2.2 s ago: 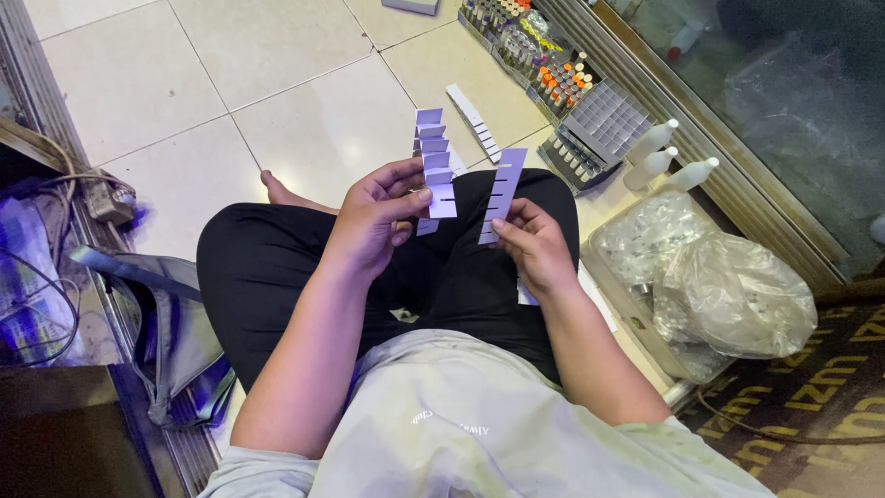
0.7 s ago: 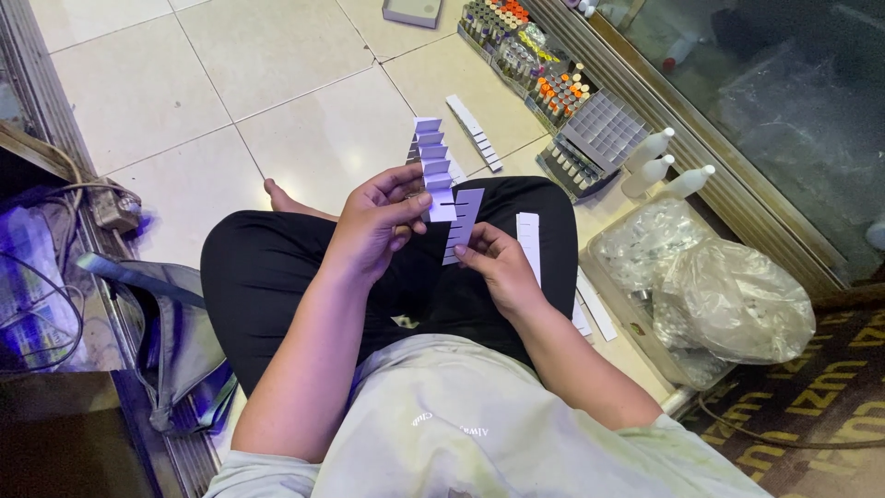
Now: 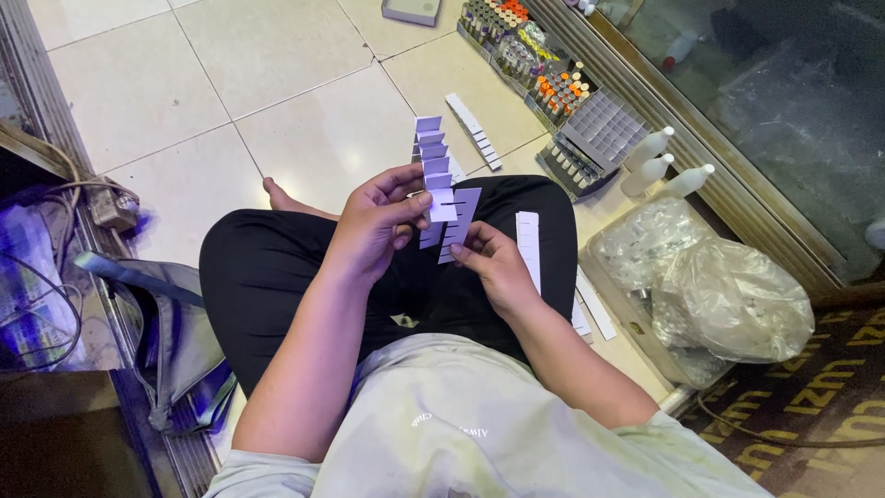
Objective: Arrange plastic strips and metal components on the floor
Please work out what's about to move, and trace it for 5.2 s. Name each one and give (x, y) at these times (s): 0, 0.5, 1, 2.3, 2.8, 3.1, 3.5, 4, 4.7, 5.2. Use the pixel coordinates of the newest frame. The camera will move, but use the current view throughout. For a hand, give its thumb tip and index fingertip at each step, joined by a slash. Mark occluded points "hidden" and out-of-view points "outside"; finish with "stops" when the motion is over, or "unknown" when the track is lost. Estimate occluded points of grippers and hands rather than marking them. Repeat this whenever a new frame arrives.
single white slotted strip: (459, 225) (457, 227) (455, 226) (447, 230) (444, 230) (444, 231) (442, 231) (441, 230) (430, 228) (428, 234)
left hand: (432, 195)/(428, 169) (432, 197)/(426, 170) (434, 196)/(428, 170) (436, 197)/(434, 173) (424, 178)/(432, 171) (420, 176)/(433, 170) (420, 176)/(435, 171) (418, 176)/(434, 172) (410, 173)/(427, 170) (409, 175)/(427, 172)
right hand: (447, 246)/(450, 237) (444, 247)/(448, 238) (445, 247)/(447, 237) (438, 249)/(441, 241) (437, 249)/(442, 243) (434, 250)/(441, 243) (433, 250)/(441, 244) (430, 251)/(437, 242) (439, 251)/(444, 242) (482, 113)/(480, 120)

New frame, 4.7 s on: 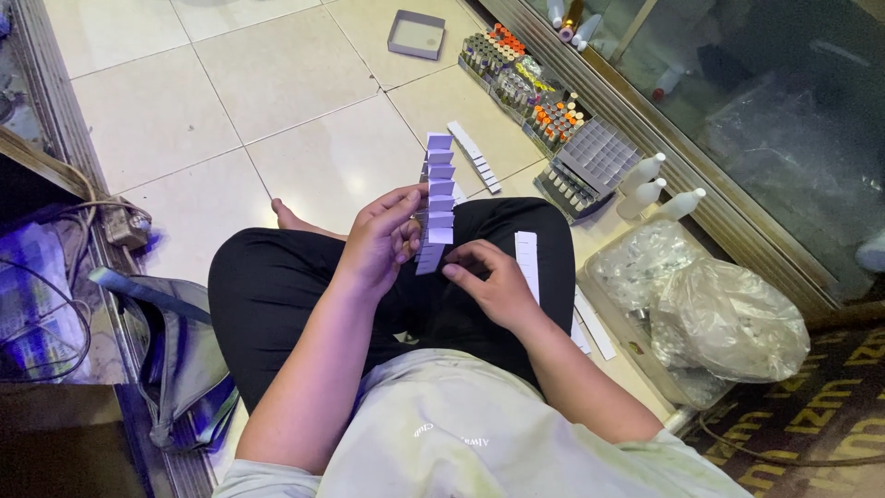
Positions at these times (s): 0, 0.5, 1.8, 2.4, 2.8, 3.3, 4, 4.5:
interlocked slotted divider assembly: (440, 190) (439, 192) (434, 188) (422, 195) (422, 131) outside (386, 103) (380, 136)
left hand: (416, 192)/(431, 190) (415, 194)/(432, 191) (412, 192)/(428, 190) (398, 191)/(414, 193) (404, 150)/(413, 156) (362, 104)/(366, 107) (410, 150)/(414, 118) (403, 139)/(403, 145)
right hand: (442, 267)/(447, 259) (483, 137)/(481, 144) (433, 125)/(430, 130) (419, 134)/(421, 138) (414, 68)/(416, 74) outside (373, 53)/(372, 59) (372, 62)/(372, 71)

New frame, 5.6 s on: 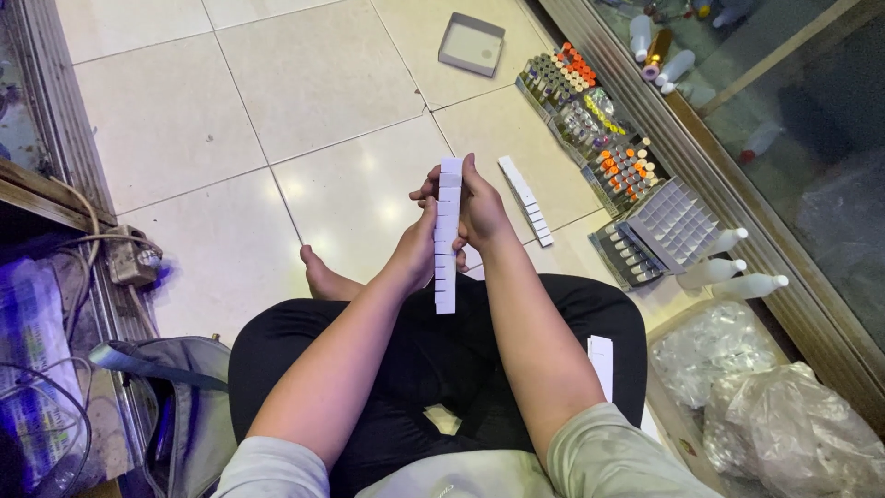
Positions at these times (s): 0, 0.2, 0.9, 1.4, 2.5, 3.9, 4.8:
interlocked slotted divider assembly: (447, 235) (447, 228) (436, 221) (433, 224) (435, 231) (408, 209) (416, 209)
left hand: (430, 194)/(465, 230) (428, 191)/(467, 222) (424, 199)/(453, 213) (419, 200)/(450, 214) (427, 209)/(452, 220) (408, 207)/(410, 214) (416, 208)/(417, 211)
right hand: (469, 153)/(428, 175) (467, 146)/(432, 172) (451, 184)/(439, 179) (446, 167)/(408, 167) (445, 178)/(409, 200) (408, 220)/(415, 214) (420, 213)/(420, 209)

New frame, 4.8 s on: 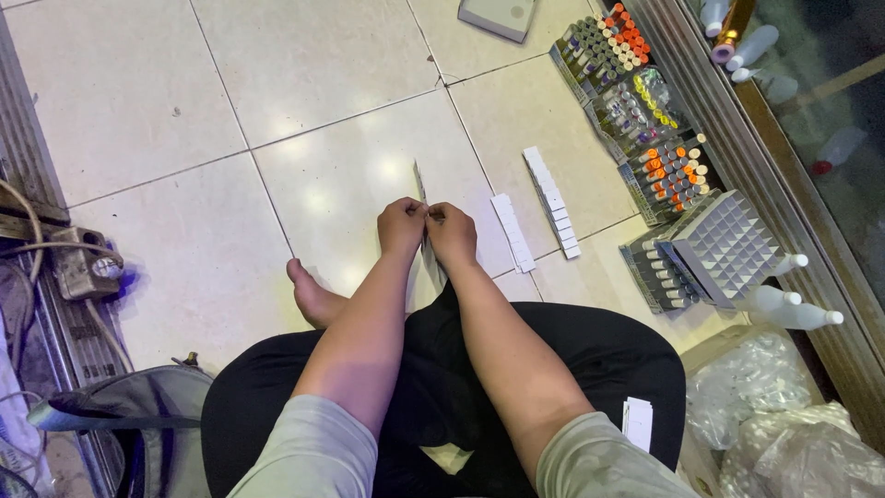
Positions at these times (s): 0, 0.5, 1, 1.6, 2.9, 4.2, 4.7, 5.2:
right hand: (429, 219)/(429, 212) (430, 227)/(434, 214) (438, 249)/(453, 226) (441, 266)/(449, 264) (449, 261)/(456, 260) (457, 259)/(464, 257) (463, 255)/(465, 254) (463, 250)/(466, 246)

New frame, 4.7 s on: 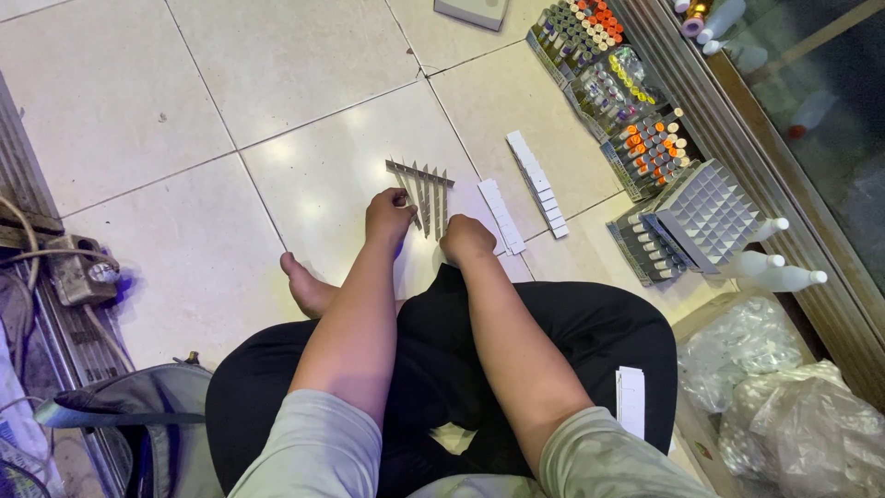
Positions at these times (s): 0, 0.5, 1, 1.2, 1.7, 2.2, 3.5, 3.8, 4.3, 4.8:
left hand: (415, 210)/(405, 195) (409, 210)/(403, 194) (402, 216)/(399, 197) (402, 219)/(398, 199) (410, 219)/(396, 197) (411, 220)/(409, 215) (416, 222)/(409, 220) stops
right hand: (451, 241)/(454, 240) (451, 235)/(454, 232) (453, 231)/(455, 223) (453, 226)/(455, 219) (453, 215)/(459, 203) (446, 218)/(447, 218) (436, 218)/(438, 219) (440, 217)/(440, 218) (446, 212)/(446, 211) (447, 216)/(449, 213)

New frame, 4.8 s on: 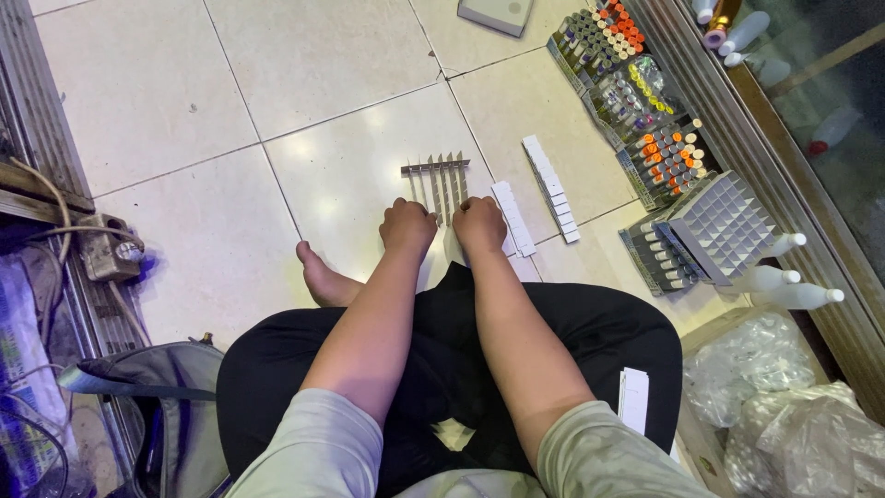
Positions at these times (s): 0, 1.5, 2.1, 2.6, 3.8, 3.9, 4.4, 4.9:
stack of white slotted strips: (632, 401) (632, 401) (632, 401) (632, 401) (559, 218) (540, 207) (511, 207) (516, 210)
left hand: (432, 216)/(424, 220) (432, 219)/(420, 214) (448, 287)/(447, 285) (495, 356)/(496, 346) (479, 286)/(474, 288) (472, 274)/(467, 278) (464, 261)/(459, 261) (458, 257)/(453, 255)
right hand: (461, 214)/(463, 211) (471, 206)/(472, 207) (518, 250)/(521, 249) (628, 471)/(668, 460) (567, 228)/(566, 220) (547, 211)/(543, 206) (506, 210)/(512, 202) (509, 210)/(517, 200)

